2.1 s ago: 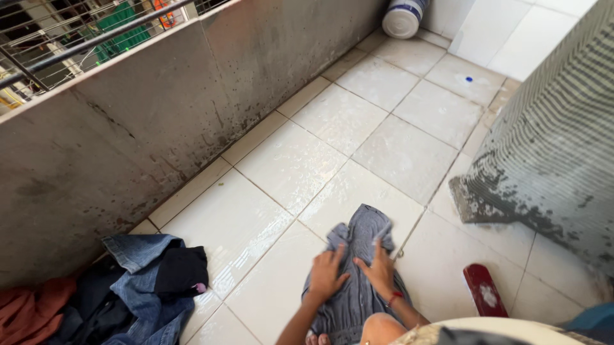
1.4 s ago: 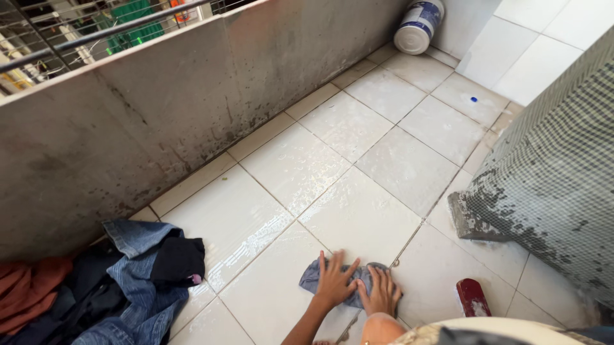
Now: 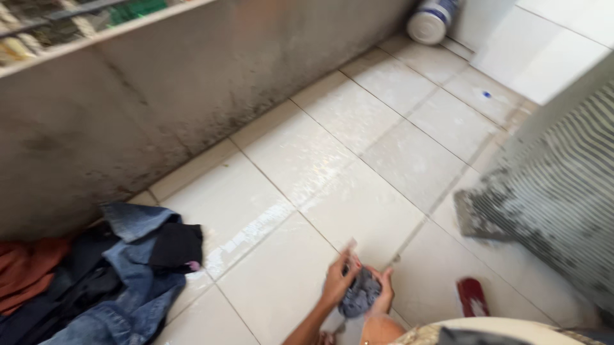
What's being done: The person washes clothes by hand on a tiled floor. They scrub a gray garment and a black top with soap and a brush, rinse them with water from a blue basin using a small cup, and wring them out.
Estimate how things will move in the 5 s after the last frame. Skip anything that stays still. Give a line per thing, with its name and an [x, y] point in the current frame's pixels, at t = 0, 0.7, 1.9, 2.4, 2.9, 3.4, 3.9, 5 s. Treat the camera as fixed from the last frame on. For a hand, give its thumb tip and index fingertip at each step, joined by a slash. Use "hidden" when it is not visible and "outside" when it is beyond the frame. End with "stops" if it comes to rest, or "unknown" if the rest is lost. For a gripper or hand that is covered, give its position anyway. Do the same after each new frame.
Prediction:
gray garment: [359, 291] [354, 292] [351, 295] [341, 301] [358, 280] [357, 280] [344, 294] [349, 281]
left hand: [358, 264]/[347, 241] [349, 265]/[355, 265] [354, 271]/[351, 254] [340, 301]/[339, 296] [355, 247]/[354, 253] [361, 249]/[365, 248] [353, 281]/[352, 268] [355, 255]/[347, 257]
right hand: [389, 271]/[365, 269] [379, 285]/[365, 274] [381, 282]/[371, 279] [346, 274]/[346, 275] [363, 253]/[365, 260] [386, 254]/[368, 259] [353, 276]/[352, 270] [357, 254]/[356, 256]

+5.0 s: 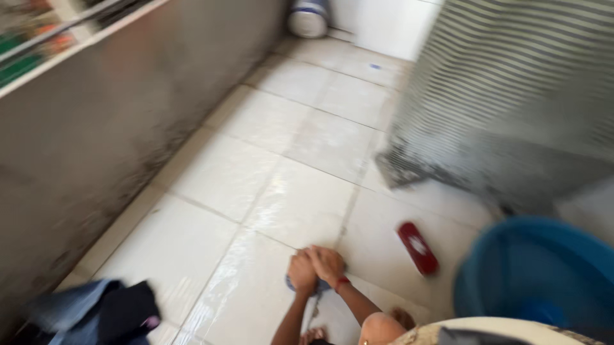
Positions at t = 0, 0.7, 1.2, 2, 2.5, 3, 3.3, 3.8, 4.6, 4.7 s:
gray garment: [315, 275] [319, 270] [319, 270] [319, 270] [319, 270] [330, 266] [321, 272] [309, 278] [319, 272] [318, 271]
small blue plastic mug: [539, 312] [539, 312] [561, 336] [523, 309] [514, 320] [542, 288] [508, 287] [366, 289] [338, 296] [338, 296]
left hand: [311, 250]/[307, 254] [379, 265]/[381, 249] [418, 314]/[423, 302] [404, 313]/[411, 301] [375, 307]/[376, 299] [336, 286]/[343, 268] [340, 295]/[343, 263] [342, 278]/[337, 267] [312, 273]/[307, 258] [311, 275]/[306, 260]
right hand: [311, 249]/[312, 251] outside outside/[564, 342] [505, 325]/[515, 328] [516, 300]/[525, 308] [544, 282]/[542, 287] [568, 287]/[563, 297] [401, 269]/[397, 288] [357, 284]/[361, 301] [356, 285]/[360, 301]

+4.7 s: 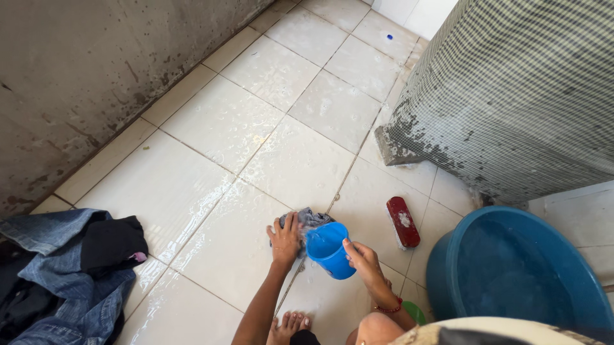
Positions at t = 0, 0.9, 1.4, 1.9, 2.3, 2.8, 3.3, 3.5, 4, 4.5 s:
gray garment: [305, 226] [295, 234] [308, 235] [296, 233] [302, 230] [337, 196] [335, 199] [331, 200] [337, 205] [327, 205]
small blue plastic mug: [331, 249] [347, 229] [461, 225] [464, 268] [505, 271] [453, 230] [416, 188] [408, 188] [407, 196] [415, 191]
left hand: [299, 230]/[294, 214] [314, 224]/[306, 212] [321, 256]/[312, 234] [345, 259]/[334, 246] [288, 216]/[261, 218] [338, 180]/[339, 163] [345, 179]/[349, 165] [339, 183]/[341, 170] [348, 189]/[346, 179] [353, 204]/[352, 188]
right hand: [346, 241]/[347, 256] [326, 251]/[334, 250] [435, 243]/[440, 244] [469, 263]/[470, 264] [539, 287]/[537, 296] [498, 235]/[497, 248] [440, 176]/[436, 186] [428, 172]/[421, 183] [416, 180]/[416, 193] [403, 185]/[413, 195]

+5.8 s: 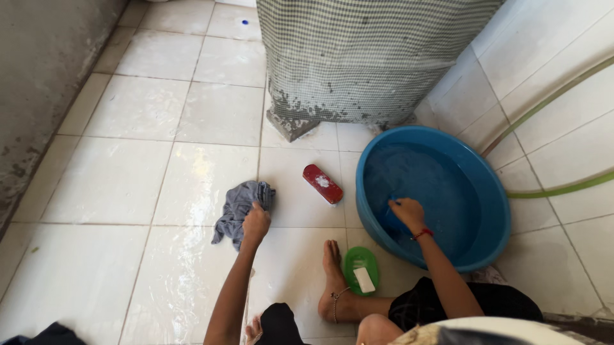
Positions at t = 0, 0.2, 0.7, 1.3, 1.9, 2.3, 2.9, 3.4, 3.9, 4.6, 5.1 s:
gray garment: [242, 211] [250, 212] [268, 190] [256, 179] [254, 176] [251, 176] [261, 185] [252, 180] [266, 183] [255, 190] [257, 190]
small blue plastic mug: [394, 216] [405, 212] [361, 169] [295, 159] [268, 138] [369, 134] [407, 219] [402, 170] [290, 150] [258, 169] [236, 169]
left hand: [265, 213]/[257, 207] [265, 202]/[257, 201] [271, 168]/[269, 154] [258, 145]/[258, 130] [261, 139]/[256, 129] [251, 137]/[249, 129] [259, 163]/[260, 148] [255, 152]/[261, 137] [259, 155]/[259, 131] [264, 163]/[263, 140] [263, 165]/[269, 141]
right hand: [391, 200]/[397, 207] [431, 192]/[428, 204] [377, 116]/[383, 138] [295, 80]/[324, 110] [251, 110]/[277, 114] [358, 110]/[374, 126] [392, 188]/[408, 206] [450, 145]/[441, 155] [340, 96]/[345, 112] [309, 108]/[324, 127] [289, 122]/[316, 130]

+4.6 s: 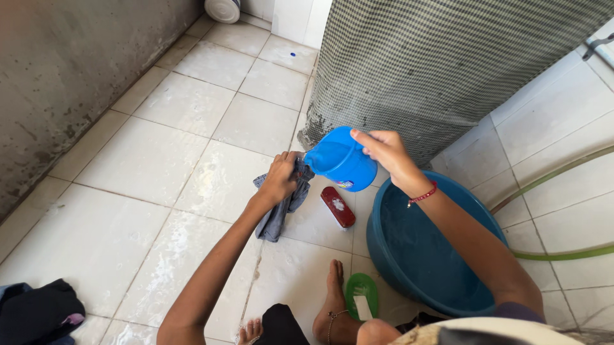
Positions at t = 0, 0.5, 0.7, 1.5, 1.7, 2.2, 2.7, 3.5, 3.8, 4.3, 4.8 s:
gray garment: [284, 198] [286, 199] [286, 201] [292, 186] [293, 187] [266, 217] [276, 245] [294, 247] [300, 250] [280, 224] [270, 263]
small blue plastic mug: [342, 159] [337, 150] [342, 147] [447, 245] [449, 254] stops
left hand: [297, 176]/[301, 156] [295, 178]/[305, 158] [297, 179]/[309, 160] [310, 148]/[305, 103] [311, 153]/[298, 103] [269, 206]/[255, 171] [292, 210]/[281, 187] [319, 263]/[284, 209] [320, 268]/[301, 224] [297, 227]/[293, 212] [279, 255]/[268, 246]
right hand: [354, 133]/[363, 152] [335, 141]/[356, 153] [326, 155]/[345, 159] [395, 225]/[412, 219] [350, 207]/[329, 216] [296, 209]/[263, 208] [284, 218]/[267, 217] [310, 220]/[281, 218] [328, 219]/[295, 206] [321, 244]/[294, 257] [306, 261]/[281, 246]

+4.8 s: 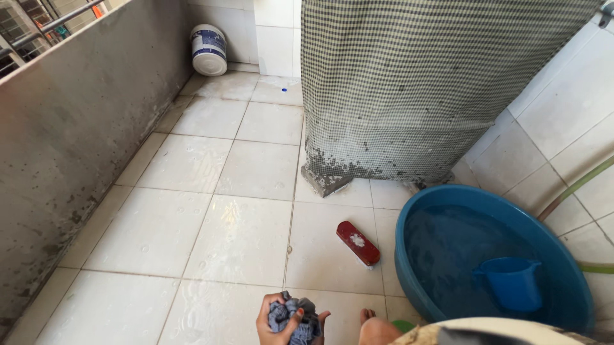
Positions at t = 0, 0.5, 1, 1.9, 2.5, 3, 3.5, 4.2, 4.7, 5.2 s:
gray garment: [294, 319] [284, 308] [285, 306] [288, 290] [289, 301] [292, 302] [294, 304] [300, 315] [303, 301] [285, 337]
left hand: [300, 311]/[287, 303] [246, 304]/[256, 303] [272, 282]/[290, 285] [274, 266]/[287, 267] [259, 279]/[269, 282] [257, 283]/[267, 287] [261, 285]/[271, 289] [324, 303]/[316, 294] [312, 289]/[299, 279] [251, 303]/[284, 310]
right hand: [333, 307]/[302, 294] [292, 308]/[282, 288] [284, 333]/[275, 288] [287, 330]/[293, 249] [307, 296]/[308, 282] [320, 301]/[304, 284] [320, 307]/[308, 277] outside outside outside

